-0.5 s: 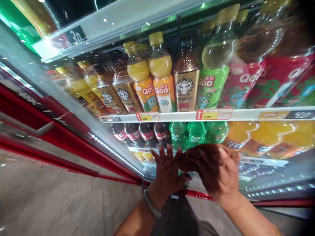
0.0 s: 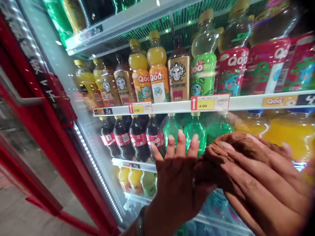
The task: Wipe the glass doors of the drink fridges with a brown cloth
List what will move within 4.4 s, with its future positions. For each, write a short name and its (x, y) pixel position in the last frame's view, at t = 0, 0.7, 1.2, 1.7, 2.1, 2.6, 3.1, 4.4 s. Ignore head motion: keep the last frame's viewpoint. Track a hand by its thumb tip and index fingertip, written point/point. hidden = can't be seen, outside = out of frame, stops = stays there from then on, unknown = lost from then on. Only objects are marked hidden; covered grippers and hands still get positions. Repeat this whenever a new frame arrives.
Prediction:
brown cloth: (234, 157) (228, 162) (267, 160) outside outside outside outside outside
left hand: (206, 180)/(193, 140) (211, 166)/(209, 146) (217, 158)/(224, 131) (245, 155)/(254, 127) (278, 151)/(288, 115) outside outside (305, 213)/outside
right hand: (219, 184)/(210, 164) (230, 171)/(219, 163) (261, 172)/(247, 157) outside/(305, 150) outside outside outside outside

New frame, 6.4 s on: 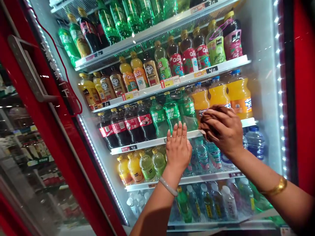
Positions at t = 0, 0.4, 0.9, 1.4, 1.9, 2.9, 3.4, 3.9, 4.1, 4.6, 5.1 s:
brown cloth: (213, 121) (199, 125) (193, 139) (181, 144) (169, 148) (145, 154) (128, 156) (115, 156) (117, 159) (110, 173) (131, 179)
left hand: (186, 141)/(185, 124) (175, 144)/(174, 128) (167, 152)/(167, 136) (159, 152)/(155, 138) (160, 151)/(155, 137) (135, 154)/(131, 141) (119, 161)/(120, 147) (108, 167)/(108, 154) (106, 169)/(107, 156) (101, 182)/(99, 169) (127, 190)/(123, 178)
right hand: (200, 130)/(199, 123) (190, 133)/(188, 128) (183, 145)/(181, 139) (174, 147)/(172, 143) (165, 155)/(163, 151) (144, 157)/(139, 157) (127, 162)/(123, 161) (116, 162)/(110, 161) (115, 163)/(111, 160) (109, 187)/(102, 183) (133, 193)/(126, 189)

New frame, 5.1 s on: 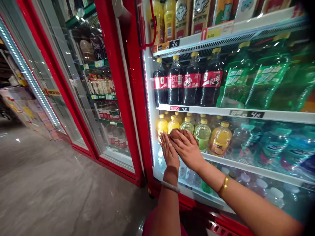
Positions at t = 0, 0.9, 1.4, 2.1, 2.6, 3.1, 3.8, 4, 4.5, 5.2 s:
brown cloth: (177, 134) (219, 133) (260, 139) (313, 164) outside outside outside outside outside outside
left hand: (169, 143)/(165, 132) (205, 146)/(201, 131) (242, 153)/(238, 134) (284, 161)/(279, 136) (306, 180)/(298, 151) (314, 181)/(312, 152) outside outside outside outside
right hand: (176, 147)/(170, 141) (213, 145)/(209, 136) (247, 151)/(248, 138) (290, 170)/(301, 157) (300, 177)/(312, 165) outside outside outside outside outside

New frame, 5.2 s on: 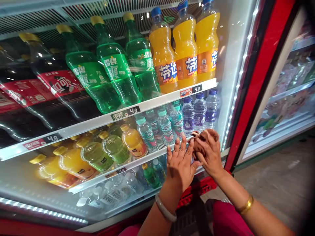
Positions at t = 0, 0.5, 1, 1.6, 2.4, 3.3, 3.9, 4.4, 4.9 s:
brown cloth: (203, 142) (200, 151) (189, 161) (188, 167) (159, 167) (149, 166) (130, 188) (114, 190) (106, 195)
left hand: (197, 161)/(191, 142) (195, 164)/(193, 146) (185, 172)/(178, 153) (173, 182)/(168, 165) (157, 182)/(144, 167) (139, 186)/(116, 181) (147, 222)/(129, 195) (119, 203)/(112, 191) (112, 204)/(97, 194)
right hand: (200, 148)/(199, 138) (195, 158)/(195, 147) (188, 170)/(180, 162) (188, 171)/(182, 163) (161, 177)/(152, 173) (146, 179)/(141, 170) (138, 199)/(131, 186) (134, 201)/(122, 189) (138, 192)/(127, 187)

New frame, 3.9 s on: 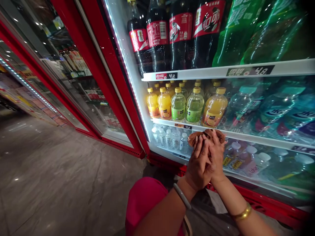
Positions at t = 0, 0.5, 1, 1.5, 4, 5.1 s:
brown cloth: (204, 138) (187, 131) (175, 132) (177, 134) (186, 130) (269, 116)
left hand: (215, 167)/(206, 141) (187, 142)/(185, 131) (175, 140)/(172, 127) (173, 139)/(170, 126) (196, 132)/(193, 128) (250, 135)/(250, 115)
right hand: (204, 149)/(205, 137) (203, 147)/(200, 134) (195, 147)/(192, 136) (192, 145)/(190, 135) (197, 144)/(192, 135) (285, 127)/(275, 116)

